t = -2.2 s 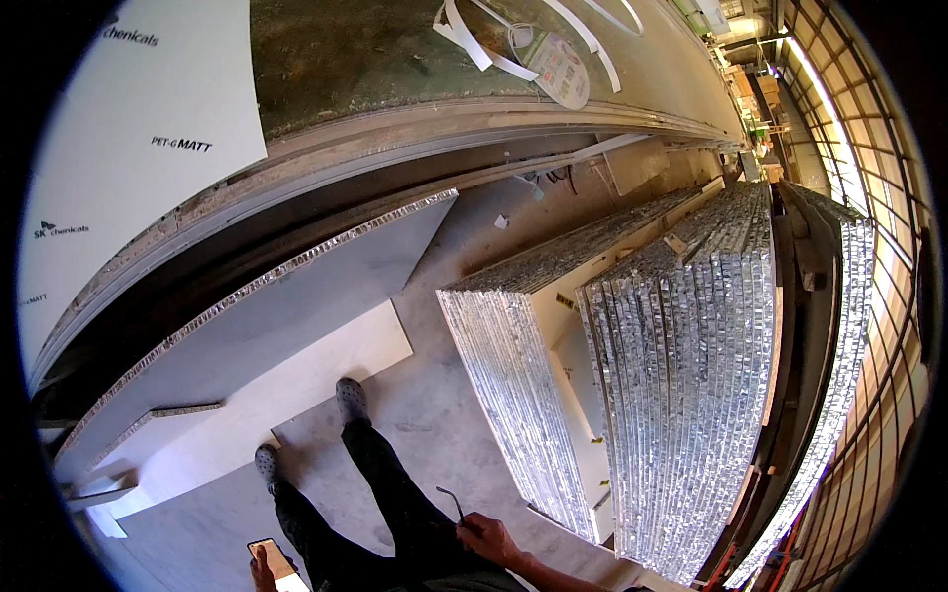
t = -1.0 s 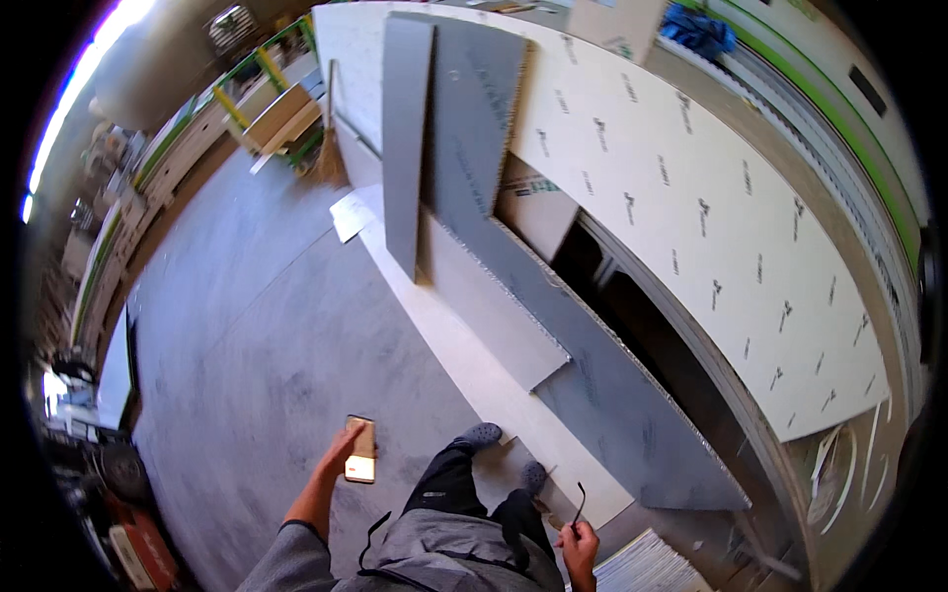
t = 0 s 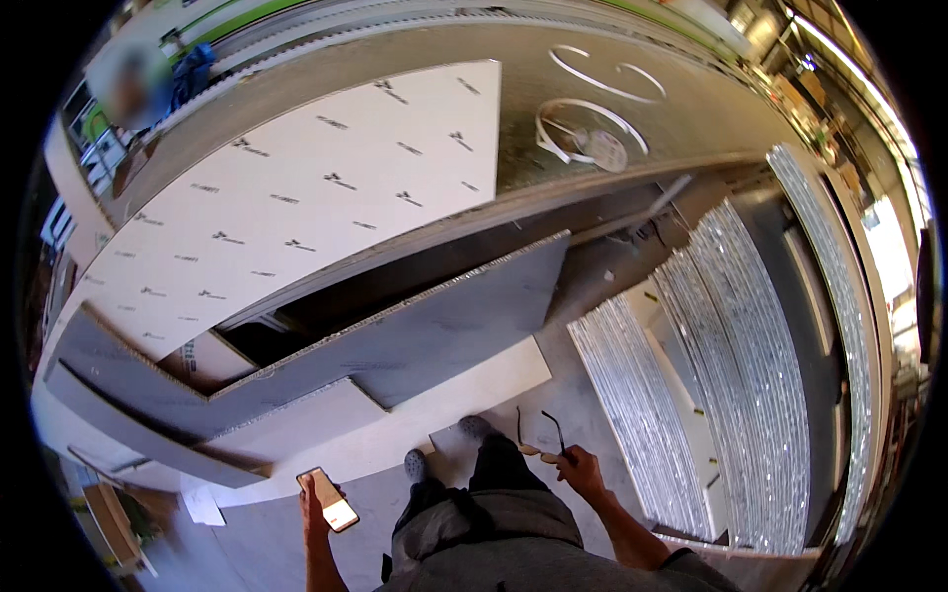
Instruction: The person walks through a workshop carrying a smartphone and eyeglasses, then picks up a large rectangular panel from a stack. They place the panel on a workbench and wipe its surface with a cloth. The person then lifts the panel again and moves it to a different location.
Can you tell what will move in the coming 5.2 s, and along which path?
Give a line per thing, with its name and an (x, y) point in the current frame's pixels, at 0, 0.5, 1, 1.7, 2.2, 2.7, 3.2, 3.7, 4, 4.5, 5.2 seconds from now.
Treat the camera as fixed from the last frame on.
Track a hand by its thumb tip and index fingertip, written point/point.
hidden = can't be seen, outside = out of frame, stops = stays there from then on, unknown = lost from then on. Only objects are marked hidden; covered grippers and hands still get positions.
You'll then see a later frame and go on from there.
smartphone: (329, 500) (379, 454) (437, 406) (389, 432) (410, 397) (443, 413) (446, 451) (691, 456) (834, 402) (877, 359) (868, 375)
eyeglasses: (541, 443) (561, 474) (594, 443) (570, 400) (586, 433) (604, 476) outside (740, 555) (829, 515) (883, 435) (884, 431)
left hand: (307, 477)/(327, 482) (371, 425)/(389, 434) (428, 374)/(446, 381) (351, 419)/(386, 404) (365, 381)/(415, 364) (352, 425)/(466, 364) (358, 455)/(481, 408) (719, 436)/(734, 416) (865, 359)/(851, 377) (903, 333)/(886, 345) (889, 357)/(879, 326)
right hand: (560, 459)/(562, 460) (574, 495)/(573, 496) (609, 458)/(608, 461) (592, 420)/(591, 420) (604, 457)/(600, 458) (619, 501)/(617, 501) outside (745, 568)/(747, 566) (822, 538)/(821, 539) (874, 463)/(876, 459) (858, 471)/(870, 458)

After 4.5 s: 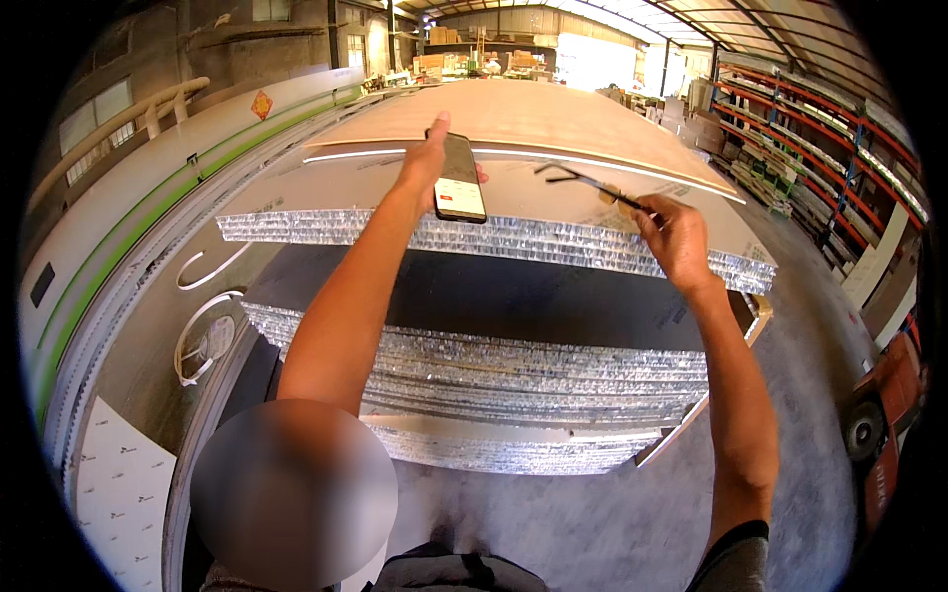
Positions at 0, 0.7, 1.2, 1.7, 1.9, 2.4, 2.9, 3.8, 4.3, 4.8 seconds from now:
smartphone: (458, 179) (503, 192) hidden hidden hidden hidden hidden hidden hidden hidden
eyeglasses: (595, 188) (564, 194) hidden hidden hidden hidden hidden hidden hidden hidden
left hand: (442, 113)/(467, 147) (487, 144)/(458, 147) (318, 528)/(290, 524) (276, 575)/(253, 577) outside outside outside unknown
right hand: (643, 216)/(642, 207) (599, 279)/(591, 243) (485, 533)/(479, 520) (424, 522)/(412, 505) (364, 508)/(351, 495) (294, 513)/(284, 508) outside unknown

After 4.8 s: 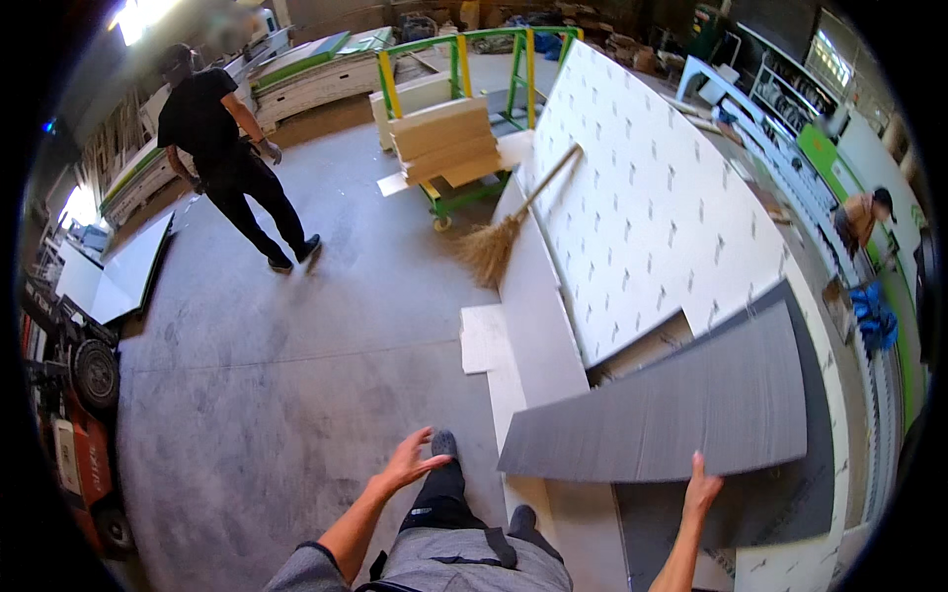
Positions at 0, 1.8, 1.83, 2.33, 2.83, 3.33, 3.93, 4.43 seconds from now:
narrow gray wood-grain board: (674, 411) (415, 144) (409, 143) (369, 121) (337, 121) (319, 95) (337, 73) (363, 70)
left hand: (447, 461)/(428, 430) (370, 128)/(382, 140) (368, 124)/(379, 136) (346, 104)/(355, 116) (333, 115)/(338, 124) (308, 102)/(313, 108) (329, 83)/(331, 91) (359, 76)/(363, 84)
right hand: (699, 452)/(702, 454) (422, 216)/(432, 211) (419, 211)/(427, 205) (378, 159)/(381, 156) (364, 155)/(365, 147) (341, 136)/(339, 129) (344, 111)/(347, 109) (364, 92)/(368, 93)

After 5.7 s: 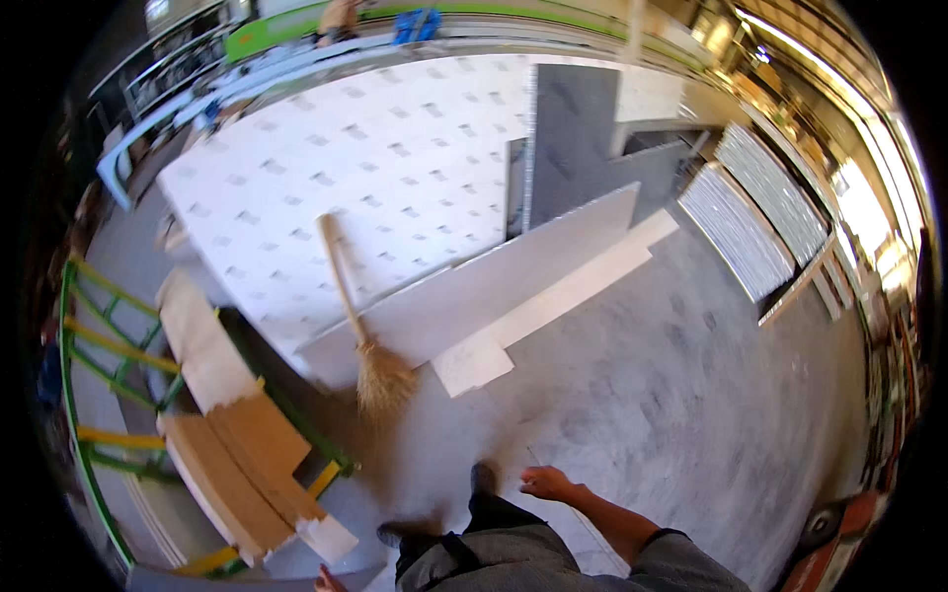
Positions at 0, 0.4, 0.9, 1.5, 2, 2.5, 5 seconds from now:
L-shaped dark gray honeycomb panel: (578, 170) (578, 170) (578, 170) (578, 170) (563, 106) (558, 120) hidden
long light gray honeycomb panel: (481, 289) (481, 289) (481, 289) (481, 289) (481, 289) (489, 295) (499, 299)
left hand: (323, 568)/(324, 573) (408, 392)/(384, 378) (484, 303)/(460, 289) (494, 251)/(467, 237) (506, 287)/(476, 286) (495, 267)/(470, 262) (455, 305)/(448, 301)
right hand: (521, 491)/(525, 480) (606, 486)/(609, 483) (636, 417)/(635, 416) (586, 115)/(582, 97) (558, 75)/(554, 59) (560, 70)/(556, 60) unknown

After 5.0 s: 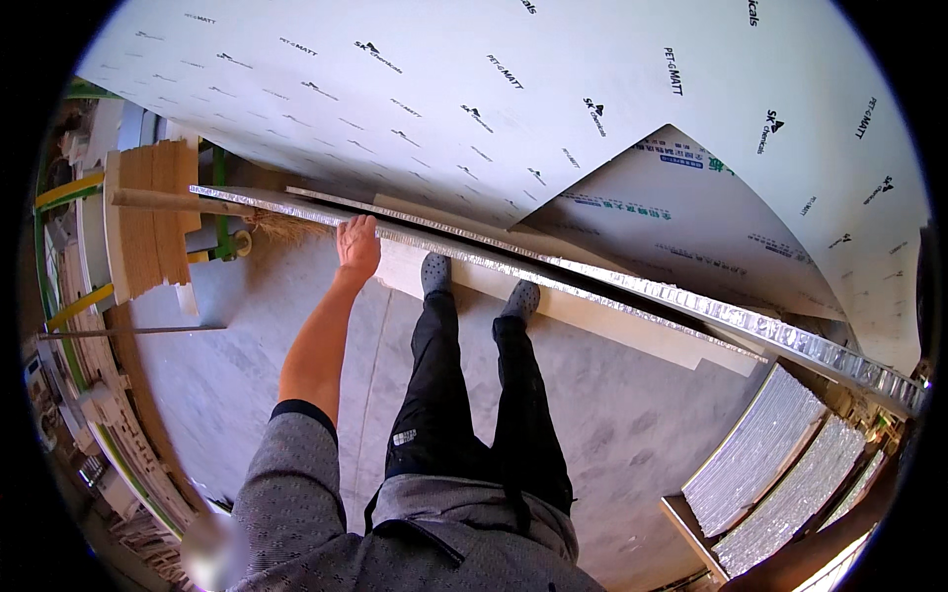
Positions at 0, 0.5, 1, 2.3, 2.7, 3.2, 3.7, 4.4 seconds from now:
L-shaped dark gray honeycomb panel: hidden hidden (664, 358) (715, 383) (696, 389) (443, 327) (375, 205) (830, 291)
long light gray honeycomb panel: (474, 259) (423, 233) (434, 241) stops
left hand: (375, 240)/(374, 226) (375, 230)/(379, 219) (512, 286)/(509, 209) (730, 423)/(706, 372) (638, 366)/(589, 300) (411, 223)/(394, 187) (351, 206)/(335, 169) (341, 311)/(339, 304)

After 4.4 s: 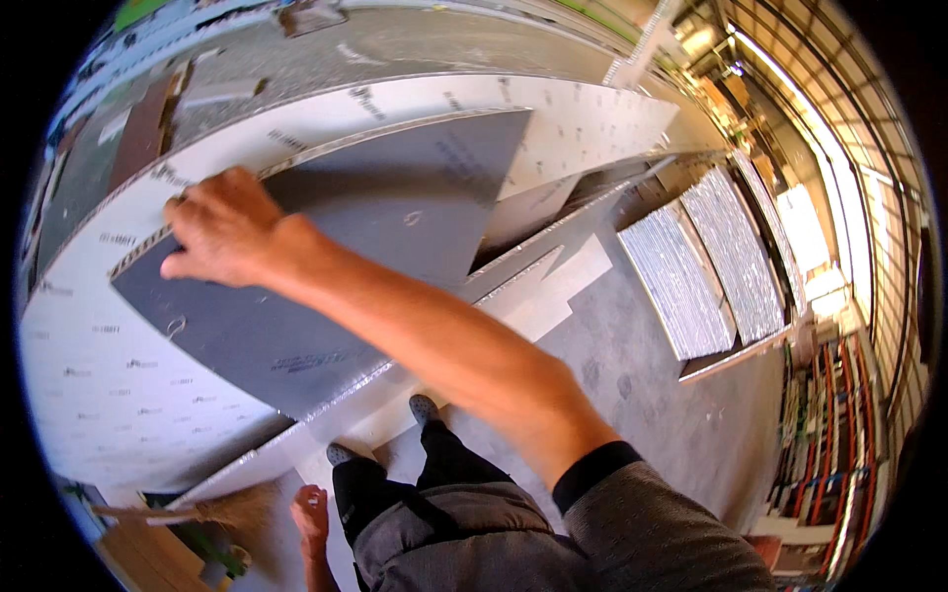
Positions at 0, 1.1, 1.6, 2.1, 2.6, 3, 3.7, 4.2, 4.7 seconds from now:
L-shaped dark gray honeycomb panel: (385, 259) (405, 237) (324, 318) stops
left hand: (322, 494)/(317, 492) (363, 485)/(355, 480) (393, 463)/(382, 458) (496, 361)/(489, 344) (574, 288)/(568, 273) (625, 222)/(623, 208) (628, 224)/(619, 227) (623, 207)/(617, 216) (624, 212)/(619, 221)
right hand: (173, 277)/(187, 224) (195, 277)/(185, 236) (533, 419)/(530, 409) (632, 446)/(631, 448) (654, 377)/(651, 378) (660, 349)/(655, 352) (683, 252)/(679, 254) (637, 202)/(629, 197) (615, 202)/(605, 200)

